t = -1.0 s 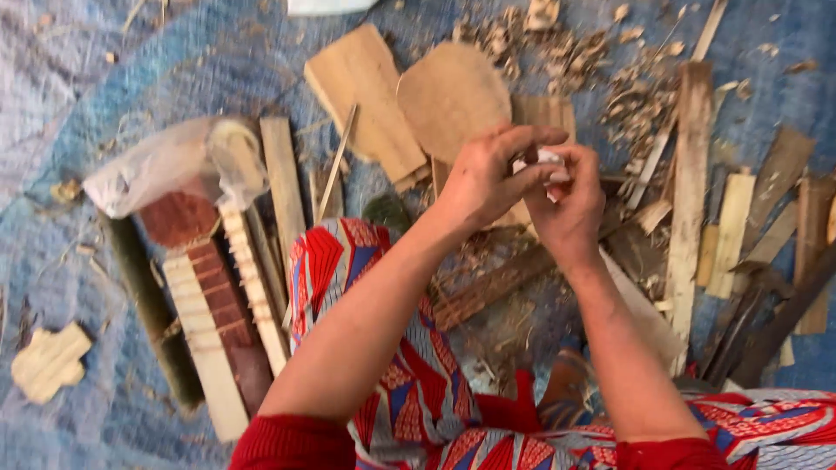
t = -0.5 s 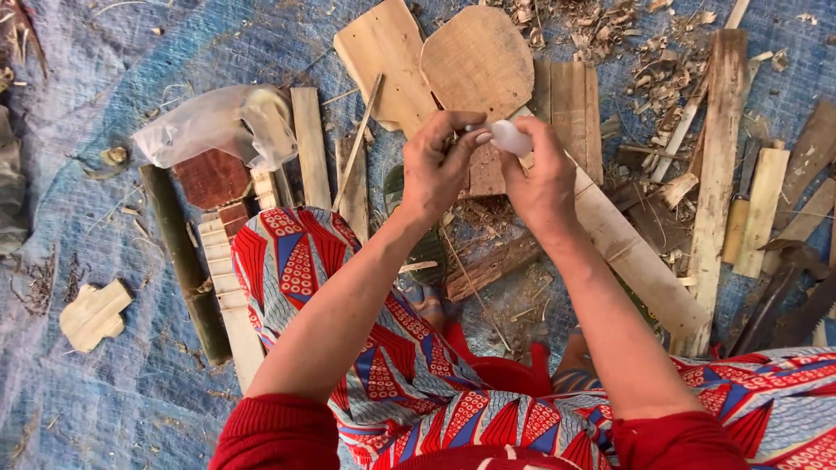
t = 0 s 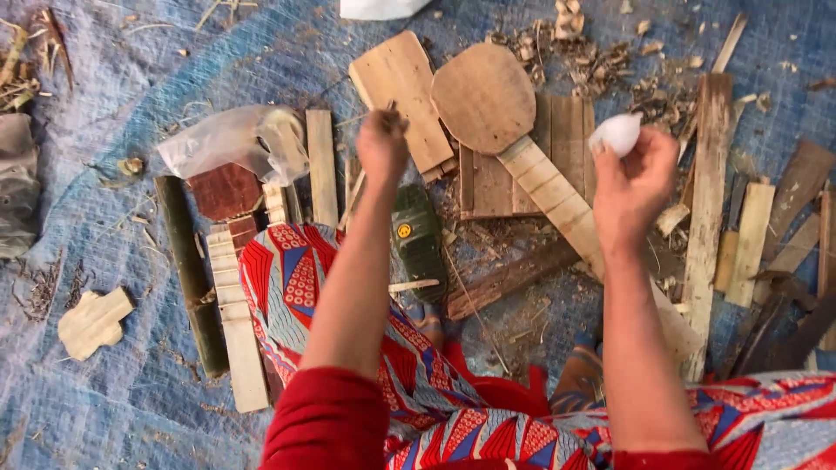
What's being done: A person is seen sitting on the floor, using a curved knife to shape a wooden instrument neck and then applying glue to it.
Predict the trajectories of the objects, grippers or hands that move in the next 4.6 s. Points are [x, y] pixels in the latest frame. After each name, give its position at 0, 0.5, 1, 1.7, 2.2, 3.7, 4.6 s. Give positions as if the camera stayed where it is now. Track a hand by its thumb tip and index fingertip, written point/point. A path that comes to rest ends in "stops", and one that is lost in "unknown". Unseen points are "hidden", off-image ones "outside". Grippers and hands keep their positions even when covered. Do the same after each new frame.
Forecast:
small white glue bottle: [617, 134] [619, 167] [573, 180] [558, 162] [558, 155] [574, 143] [570, 141]
bunch of small thin wooden sticks: hidden hidden [441, 82] [421, 71] [424, 73] stops
left hand: [403, 121]/[395, 120] [427, 150]/[420, 148] [423, 40]/[413, 11] [399, 37]/[411, 21] [400, 39]/[415, 24] [417, 44]/[426, 29] [424, 47]/[428, 33]
right hand: [600, 138]/[635, 123] [604, 172]/[639, 162] [563, 190]/[575, 166] [559, 171]/[559, 149] [562, 162]/[558, 143] [585, 149]/[577, 132] [581, 142]/[572, 128]

